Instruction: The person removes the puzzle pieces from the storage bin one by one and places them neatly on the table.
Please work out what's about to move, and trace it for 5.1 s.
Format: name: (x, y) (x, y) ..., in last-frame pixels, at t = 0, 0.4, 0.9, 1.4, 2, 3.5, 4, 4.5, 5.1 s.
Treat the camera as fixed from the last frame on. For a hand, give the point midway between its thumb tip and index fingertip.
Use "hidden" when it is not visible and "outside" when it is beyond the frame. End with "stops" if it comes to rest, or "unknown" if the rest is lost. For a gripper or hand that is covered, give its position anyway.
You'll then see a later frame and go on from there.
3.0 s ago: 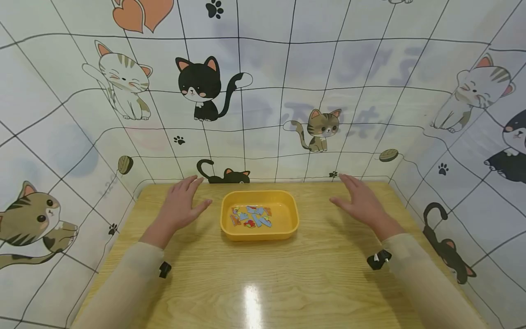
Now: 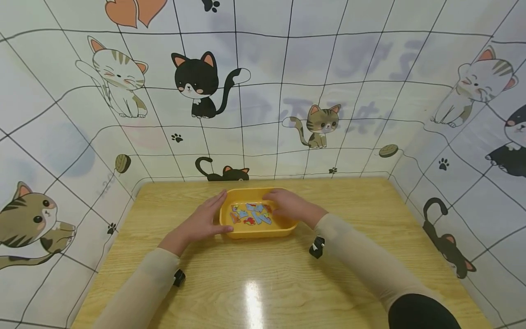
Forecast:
orange-brown puzzle piece: (267, 208) (267, 208) (267, 207) (268, 208) (275, 200) (305, 201) stops
right hand: (270, 206) (270, 210) (270, 213) (273, 213) (276, 202) (305, 202) stops

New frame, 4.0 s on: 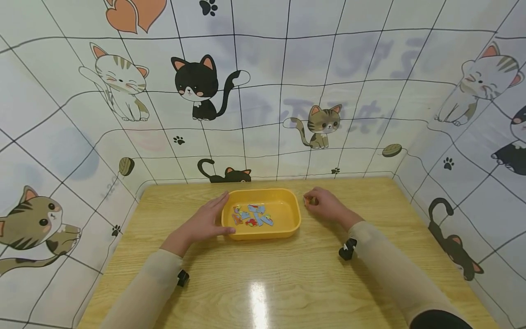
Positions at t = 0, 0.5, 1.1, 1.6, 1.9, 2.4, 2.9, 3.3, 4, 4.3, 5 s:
light blue and yellow puzzle piece: (269, 220) (269, 220) (269, 220) (269, 220) (269, 220) (269, 220) (269, 220) (267, 219) (267, 217) (268, 211) (280, 202)
right hand: (308, 203) (307, 202) (308, 201) (296, 194) (282, 203) (271, 213) (269, 220) (267, 223) (268, 220) (269, 213) (279, 204)

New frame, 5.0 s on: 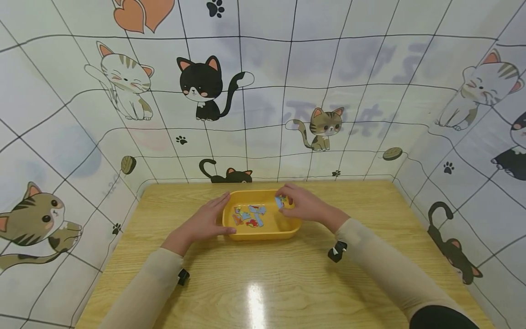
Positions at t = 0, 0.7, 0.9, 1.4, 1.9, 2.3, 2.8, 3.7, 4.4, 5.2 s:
light blue and yellow puzzle piece: (281, 203) (299, 198) (304, 198) (314, 196) (318, 198) (318, 202) (316, 204) (315, 205) hidden hidden
right hand: (281, 205) (298, 201) (303, 200) (312, 198) (318, 200) (318, 202) (317, 206) (316, 206) (307, 197) (288, 201)

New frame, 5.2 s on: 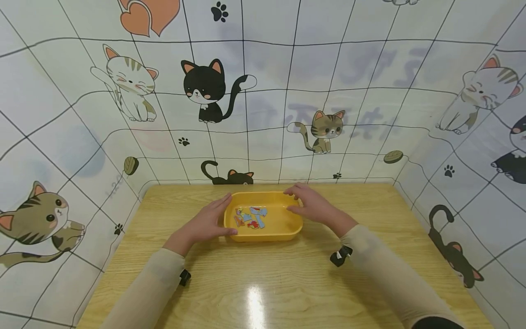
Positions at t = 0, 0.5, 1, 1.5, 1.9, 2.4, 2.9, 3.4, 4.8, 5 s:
light blue puzzle piece: (264, 211) (264, 211) (264, 211) (263, 212) (263, 214) (263, 214) (264, 215) (267, 215) (284, 200) (289, 199)
right hand: (289, 202) (274, 209) (266, 212) (264, 215) (265, 216) (265, 216) (267, 217) (268, 216) (286, 203) (290, 201)

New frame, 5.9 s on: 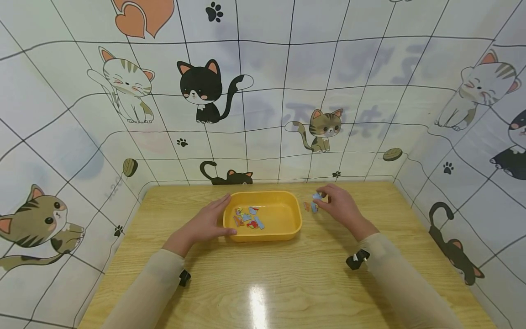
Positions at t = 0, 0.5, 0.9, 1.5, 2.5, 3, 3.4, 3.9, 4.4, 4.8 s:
light blue puzzle piece: (317, 196) (323, 200) (325, 203) stops
right hand: (319, 197) (326, 201) (328, 203) (328, 206) (327, 206) (326, 202) (308, 198) (277, 211) (261, 223) (260, 226)

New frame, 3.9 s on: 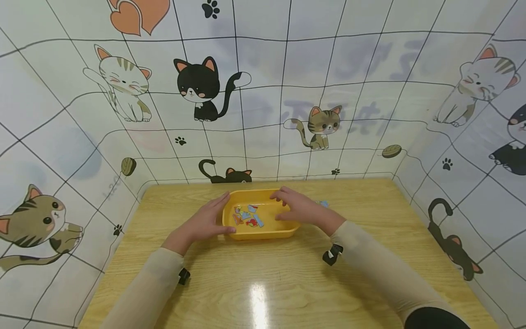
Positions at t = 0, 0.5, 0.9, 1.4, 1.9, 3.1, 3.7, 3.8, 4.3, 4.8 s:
long light blue puzzle piece: (259, 221) (259, 221) (259, 221) (258, 220) (258, 219) (273, 210) (288, 203) (291, 202) (305, 200) (319, 198)
right hand: (276, 209) (260, 221) (260, 224) (259, 223) (260, 223) (273, 211) (287, 206) (292, 204) (305, 201) (319, 200)

